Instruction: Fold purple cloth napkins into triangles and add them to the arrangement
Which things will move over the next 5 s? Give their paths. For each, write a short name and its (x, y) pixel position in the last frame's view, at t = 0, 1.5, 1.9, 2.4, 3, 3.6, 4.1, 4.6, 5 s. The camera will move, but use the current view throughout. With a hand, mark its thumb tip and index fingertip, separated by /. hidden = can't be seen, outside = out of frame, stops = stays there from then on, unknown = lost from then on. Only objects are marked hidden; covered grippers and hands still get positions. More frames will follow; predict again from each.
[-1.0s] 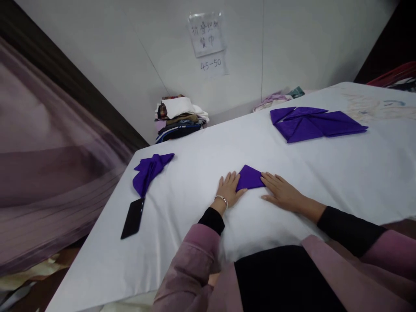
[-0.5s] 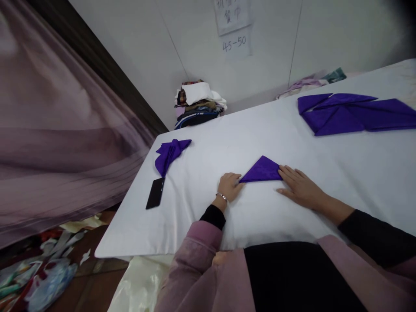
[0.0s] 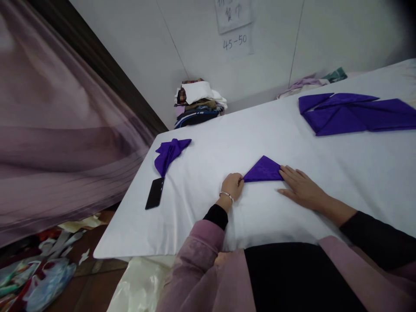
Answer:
left hand: (242, 180)/(243, 180) (231, 183)/(238, 179) (278, 184)/(274, 166) (263, 180)/(255, 165) (277, 177)/(270, 161) (274, 177)/(271, 162) (268, 178)/(273, 165) (272, 179)/(270, 163) (274, 178)/(271, 162)
right hand: (279, 191)/(278, 168) (281, 191)/(273, 176) (280, 191)/(273, 176) (280, 191)/(273, 176) (280, 191)/(277, 171) (292, 196)/(290, 173) (260, 182)/(260, 156) (273, 184)/(272, 161) unknown

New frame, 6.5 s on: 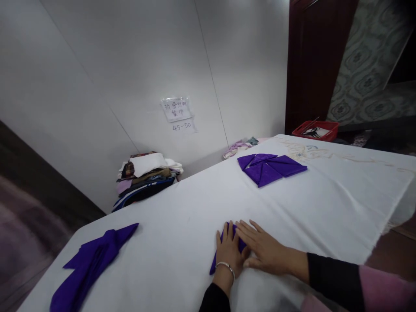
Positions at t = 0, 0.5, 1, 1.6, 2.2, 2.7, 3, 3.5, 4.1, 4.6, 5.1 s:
left hand: (247, 246)/(240, 225) (248, 247)/(240, 225) (241, 251)/(226, 230) (229, 256)/(216, 240) (248, 243)/(237, 227) (248, 243)/(239, 226) (246, 245)/(239, 224) (248, 248)/(236, 228) (221, 273)/(215, 257) (217, 270)/(219, 266) (215, 272)/(217, 271)

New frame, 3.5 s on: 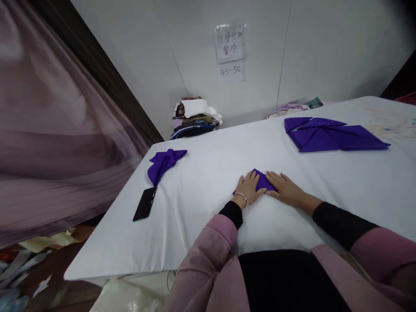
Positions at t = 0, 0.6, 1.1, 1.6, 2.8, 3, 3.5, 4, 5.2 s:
left hand: (265, 189)/(259, 175) (238, 195)/(235, 186) (236, 193)/(237, 192) (233, 193)/(235, 194) (274, 198)/(265, 179) (274, 198)/(265, 179) (269, 198)/(266, 179) unknown
right hand: (267, 193)/(264, 174) (267, 193)/(264, 174) (267, 193)/(264, 174) (266, 193)/(264, 175) (264, 194)/(263, 174) (273, 198)/(270, 177) (266, 202)/(263, 177) (280, 207)/(274, 186) (283, 183)/(280, 182)

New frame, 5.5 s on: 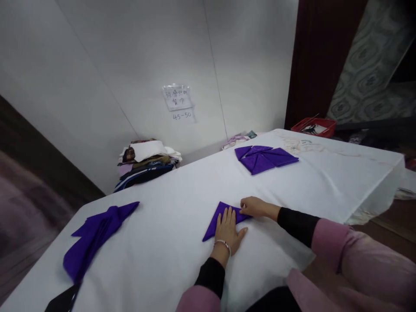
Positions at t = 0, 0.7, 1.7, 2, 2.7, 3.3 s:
purple cloth napkin: (226, 217) (232, 218) (239, 222) (239, 223) (249, 211) (250, 220)
left hand: (246, 227)/(235, 210) (240, 229)/(238, 213) (241, 230)/(248, 219) (242, 229)/(249, 219) (242, 234)/(246, 220) (227, 220)/(231, 219)
right hand: (241, 212)/(241, 210) (245, 217)/(240, 209) (241, 216)/(234, 211) (242, 216)/(235, 211) (250, 206)/(242, 199) (252, 215)/(246, 205)

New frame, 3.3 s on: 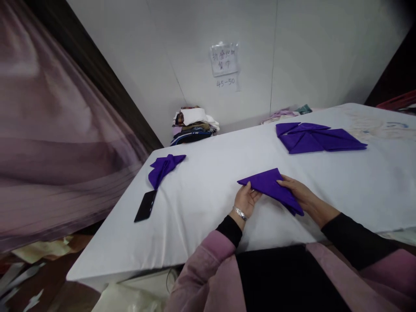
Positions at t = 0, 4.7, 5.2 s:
purple cloth napkin: (272, 185) (326, 123) (326, 123)
right hand: (275, 183)/(271, 175) (315, 133)/(313, 131) (312, 135)/(311, 133)

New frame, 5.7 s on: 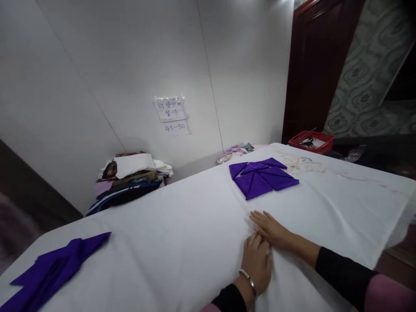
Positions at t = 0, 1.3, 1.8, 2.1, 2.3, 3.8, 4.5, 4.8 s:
purple cloth napkin: (52, 274) (52, 274) (76, 268) (92, 263) (100, 261) (195, 267) (207, 260) (207, 260)
left hand: (271, 258)/(275, 247) (82, 295)/(76, 286) unknown
right hand: (256, 230)/(249, 218) (209, 307)/(193, 292) (200, 306)/(187, 293) (196, 305)/(184, 291) (195, 301)/(186, 280) (216, 243)/(221, 219) (228, 228)/(231, 211) (229, 230)/(231, 209)

